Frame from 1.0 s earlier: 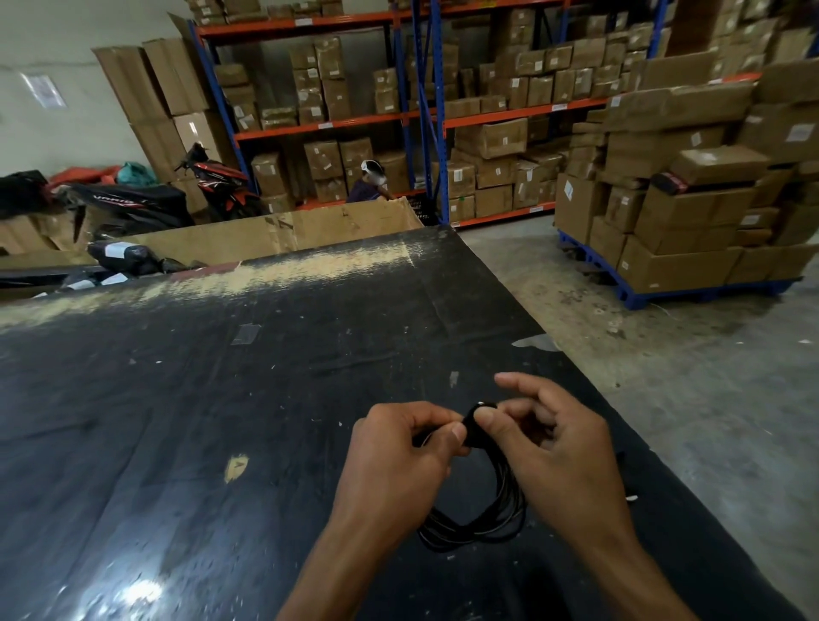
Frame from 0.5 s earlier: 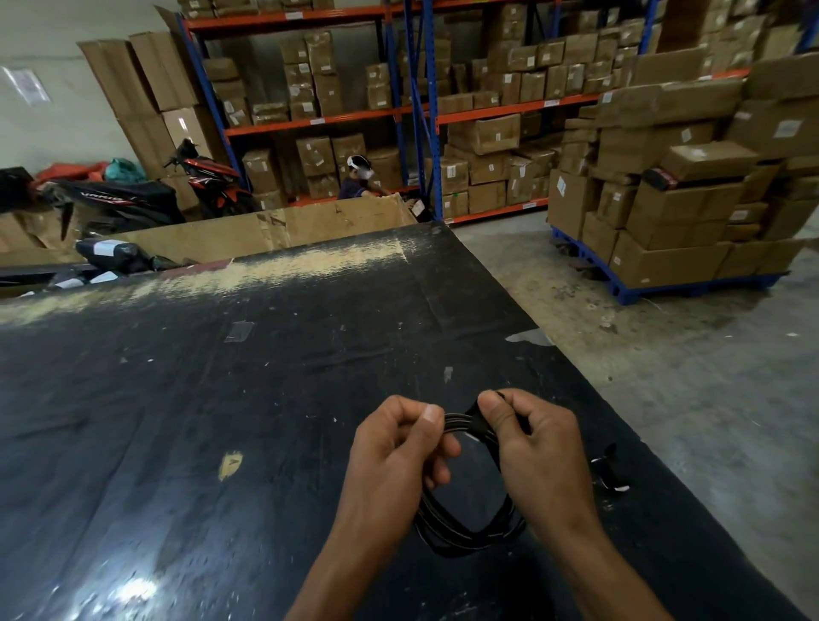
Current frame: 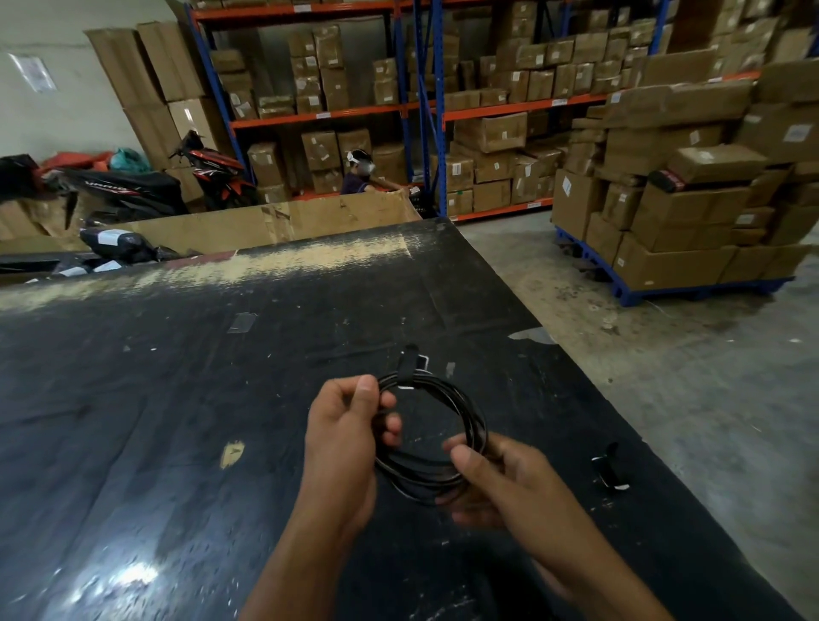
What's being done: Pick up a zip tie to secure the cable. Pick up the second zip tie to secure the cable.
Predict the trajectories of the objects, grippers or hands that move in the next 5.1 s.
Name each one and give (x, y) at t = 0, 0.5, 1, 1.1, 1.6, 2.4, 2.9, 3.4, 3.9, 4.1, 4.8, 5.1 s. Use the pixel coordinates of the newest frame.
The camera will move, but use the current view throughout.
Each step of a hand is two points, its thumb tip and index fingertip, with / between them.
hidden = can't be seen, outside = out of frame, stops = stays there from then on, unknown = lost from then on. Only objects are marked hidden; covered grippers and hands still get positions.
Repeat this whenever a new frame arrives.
coiled black cable: (429, 437) (443, 481) (460, 467) (465, 471) (470, 484) (502, 470) (501, 467) (510, 470) (506, 459) (507, 463) (503, 459) (493, 468)
black cable tie with buckle: (411, 368) (410, 438) (410, 519) (414, 532) (439, 551) (490, 527) (491, 524) (497, 532) (485, 521) (491, 527) (477, 515) (452, 510)
black cable tie with buckle: (610, 469) (610, 469) (610, 469) (610, 469) (610, 469) (610, 464) (565, 435) (507, 434) (501, 450) (514, 427) stops
left hand: (368, 376)/(380, 383) (427, 442)/(439, 355) (423, 425)/(436, 437) (423, 437)/(439, 446) (431, 423)/(459, 421) (471, 402)/(484, 432) (468, 401)/(485, 429) (477, 409)/(494, 415) (476, 389)/(477, 395) (480, 394)/(483, 401) (493, 392)/(491, 400) (502, 413)/(500, 417)
right hand: (452, 451)/(440, 452) (463, 450)/(463, 481) (476, 444)/(482, 384) (482, 436)/(479, 390) (480, 429)/(468, 407) (601, 480)/(621, 479) (525, 429)/(531, 431) (504, 448)/(512, 440) (499, 466)/(499, 457) (510, 444)/(510, 436) (517, 431)/(514, 413) (530, 415)/(522, 412)

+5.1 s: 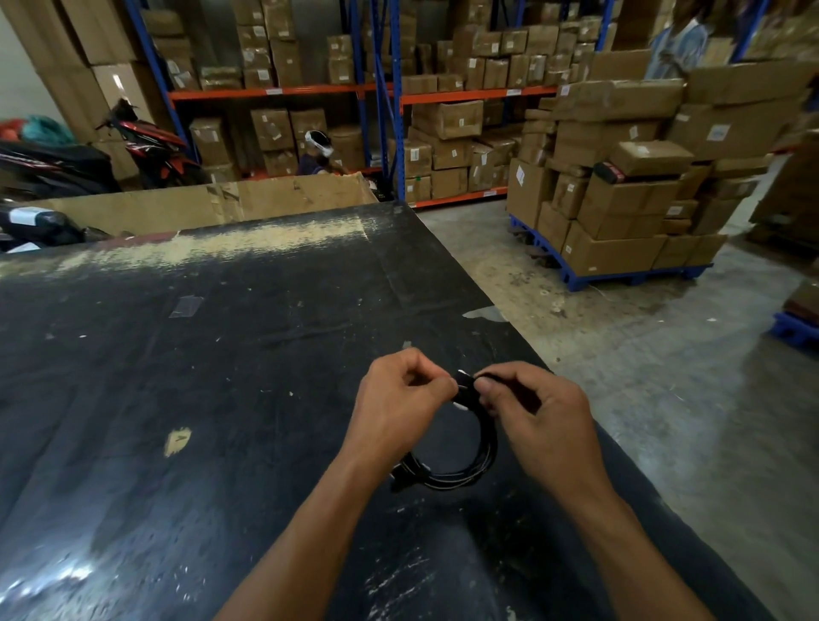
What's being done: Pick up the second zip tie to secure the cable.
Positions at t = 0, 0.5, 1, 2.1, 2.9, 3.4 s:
coiled black cable: (445, 433) (452, 428) (469, 434) (477, 446) (423, 423) (335, 422)
black cable tie with buckle: (406, 475) (414, 463) (441, 489) (446, 499) (416, 489) (336, 483)
black cable tie with buckle: (466, 389) (476, 391) (485, 374) (492, 386) (407, 355) (295, 366)
left hand: (454, 381)/(452, 385) (465, 397)/(458, 392) (463, 369)/(470, 397) (469, 381)/(484, 418) (380, 358)/(414, 379) (288, 392)/(292, 382)
right hand: (480, 381)/(472, 378) (481, 387)/(480, 386) (494, 367)/(501, 363) (493, 355)/(499, 398) (438, 403)/(427, 399) (355, 399)/(356, 393)

